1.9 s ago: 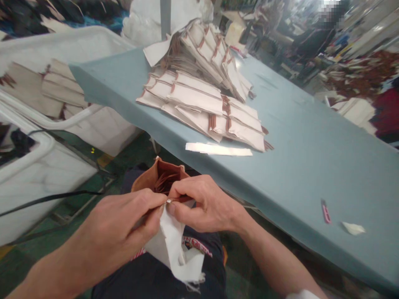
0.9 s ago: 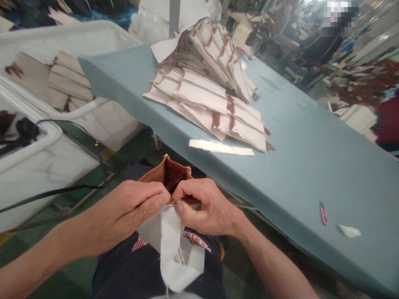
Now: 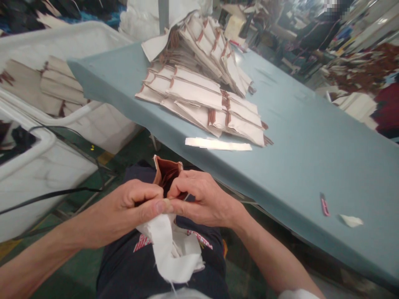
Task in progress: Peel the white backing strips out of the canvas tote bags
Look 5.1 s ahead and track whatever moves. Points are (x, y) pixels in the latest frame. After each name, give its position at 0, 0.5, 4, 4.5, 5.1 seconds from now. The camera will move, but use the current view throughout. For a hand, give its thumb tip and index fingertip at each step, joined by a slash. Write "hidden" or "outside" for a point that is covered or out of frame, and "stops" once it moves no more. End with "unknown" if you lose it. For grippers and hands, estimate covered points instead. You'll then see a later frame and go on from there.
cream canvas bag with brown lining: (168, 203) (159, 207) (175, 196) (173, 203) (169, 202)
white fabric strip: (165, 257) (163, 264) hidden (138, 179) (138, 178)
left hand: (170, 202)/(138, 218) (157, 203)/(128, 223) (151, 172)/(163, 193) (167, 196)/(169, 210) (167, 195)/(168, 217)
right hand: (160, 205)/(173, 209) (158, 201)/(163, 207) (193, 194)/(200, 203) (172, 202)/(183, 202) (168, 197)/(180, 205)

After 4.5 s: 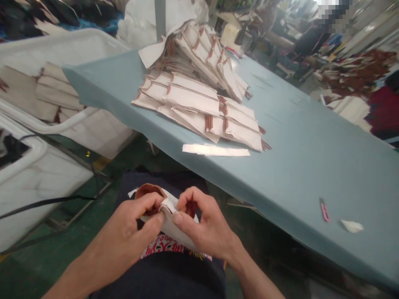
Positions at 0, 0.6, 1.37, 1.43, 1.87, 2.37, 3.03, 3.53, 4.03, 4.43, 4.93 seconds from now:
cream canvas bag with brown lining: (170, 218) (165, 217) (166, 224) (165, 224) (162, 234) (170, 235) (178, 226) (171, 210) (163, 217) (171, 209) (186, 191)
white fabric strip: (133, 193) (133, 192) (130, 198) (130, 198) (138, 195) (145, 192) (152, 188) hidden hidden hidden (145, 185)
left hand: (163, 210)/(166, 225) (163, 210)/(164, 234) (170, 218)/(166, 245) (169, 218)/(167, 243) (164, 208)/(169, 223) (175, 202)/(167, 214) (175, 208)/(168, 225) (159, 191)/(156, 210) (151, 191)/(151, 210) (164, 174)/(163, 188) (186, 155)/(182, 160)
right hand: (169, 217)/(181, 216) (164, 212)/(177, 219) (170, 217)/(177, 223) (172, 219)/(176, 223) (165, 219)/(168, 217) (171, 215)/(176, 217) (182, 211)/(180, 214) (189, 159)/(192, 153) (188, 148)/(189, 149) (197, 141)/(195, 150) (200, 140)/(196, 144)

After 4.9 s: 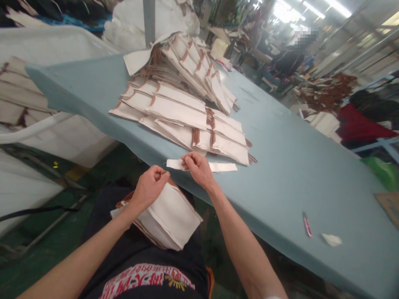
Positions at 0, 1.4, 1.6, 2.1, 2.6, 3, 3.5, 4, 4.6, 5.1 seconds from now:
cream canvas bag with brown lining: (167, 216) (181, 199) (180, 198) (175, 200) (178, 197) (176, 196) (170, 199) (170, 198) (171, 209) (174, 209)
white fabric strip: (117, 213) hidden hidden hidden hidden hidden hidden (136, 194) (146, 185) (147, 185)
white fabric strip: (209, 166) (210, 165) (210, 165) (211, 166) (212, 166) (212, 166) (194, 158) (198, 155) (211, 155) (224, 163)
left hand: (169, 173)/(165, 178) (179, 162)/(170, 169) (180, 163)/(171, 169) (182, 164)/(175, 172) (185, 162)/(179, 170) (180, 164)/(175, 171) (175, 165)/(169, 171) (178, 171)/(175, 166) (185, 178)/(187, 162) (186, 177)/(187, 161)
right hand: (185, 156)/(181, 160) (176, 170)/(178, 169) (175, 168)/(177, 168) (179, 162)/(182, 167) (182, 162)/(180, 168) (182, 163)/(180, 169) (197, 151)/(197, 158) (204, 148)/(201, 153) (233, 141)/(227, 149) (268, 154)/(264, 154)

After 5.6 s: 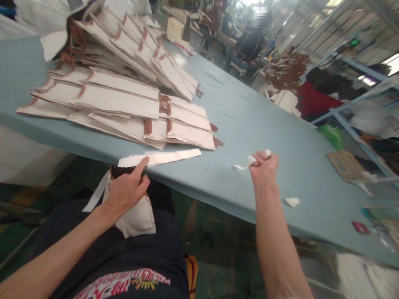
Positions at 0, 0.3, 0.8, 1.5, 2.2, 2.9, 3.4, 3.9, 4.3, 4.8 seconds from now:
cream canvas bag with brown lining: (136, 212) (134, 207) (119, 223) (72, 295) outside (79, 296) (81, 297) (89, 291) (80, 288) (65, 297)
white fabric strip: (95, 196) (97, 192) (67, 209) hidden hidden hidden hidden hidden hidden hidden
white fabric strip: (252, 160) (227, 170) (122, 217) (94, 239) (72, 259) (70, 232) (67, 229) (74, 224) (105, 208) (106, 213)
left hand: (144, 174)/(143, 159) (142, 171)/(137, 152) (134, 192)/(140, 183) (92, 227)/(113, 226) (100, 247)/(109, 254) (102, 234)/(110, 254) (103, 234)/(105, 259) (108, 233)/(104, 261) (75, 228)/(94, 234) (68, 243)/(53, 284)
right hand: (265, 146)/(264, 150) (233, 157)/(237, 169) (127, 164)/(145, 202) (126, 180)/(133, 193) (90, 260)/(39, 256) (58, 250)/(52, 257) (54, 244)/(66, 243) (65, 230)/(79, 236) (99, 200)/(106, 212) (103, 210)/(111, 219)

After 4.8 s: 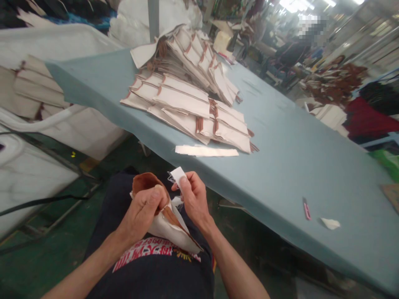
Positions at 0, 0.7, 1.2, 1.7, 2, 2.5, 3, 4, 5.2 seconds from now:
cream canvas bag with brown lining: (167, 222) (152, 219) (152, 209) (147, 207) (145, 207) (144, 210) (146, 213) (147, 211) (150, 214)
white fabric strip: (178, 179) (178, 190) (161, 199) (160, 197) (159, 197) (156, 197) (157, 199) (159, 197) (161, 203)
left hand: (168, 189)/(156, 213) (143, 217)/(139, 235) (156, 187)/(155, 203) (154, 182)/(153, 203) (154, 184)/(152, 205) (153, 186)/(152, 206) (155, 185)/(154, 205) (159, 195)/(158, 203) (159, 201)/(161, 208)
right hand: (179, 176)/(179, 186) (175, 188)/(176, 200) (162, 201)/(169, 214) (161, 194)/(169, 208) (159, 194)/(169, 208) (155, 195)/(168, 212) (157, 196)/(170, 212) (157, 193)/(170, 209) (157, 195)/(171, 208)

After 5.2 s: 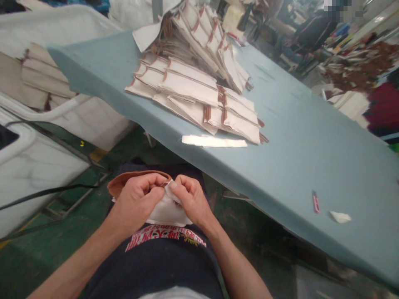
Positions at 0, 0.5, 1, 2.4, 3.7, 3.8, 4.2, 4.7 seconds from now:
cream canvas bag with brown lining: (159, 202) (158, 197) (157, 192) (151, 200) (150, 200) (149, 199) (149, 204) (151, 202)
white fabric strip: (169, 191) (172, 195) (171, 189) (167, 221) (161, 228) (165, 232) (170, 238) (171, 238)
left hand: (167, 189)/(169, 196) (171, 191)/(174, 198) (170, 184)/(174, 189) (149, 190)/(162, 193) (148, 195)/(161, 197) (149, 200)/(162, 198) (160, 197)/(149, 223) (168, 208)/(149, 220)
right hand: (164, 183)/(179, 196) (171, 183)/(178, 195) (174, 174)/(176, 188) (152, 194)/(158, 183) (151, 189)/(168, 197) (155, 197)/(171, 203) (165, 204)/(171, 214) (172, 203)/(173, 212)

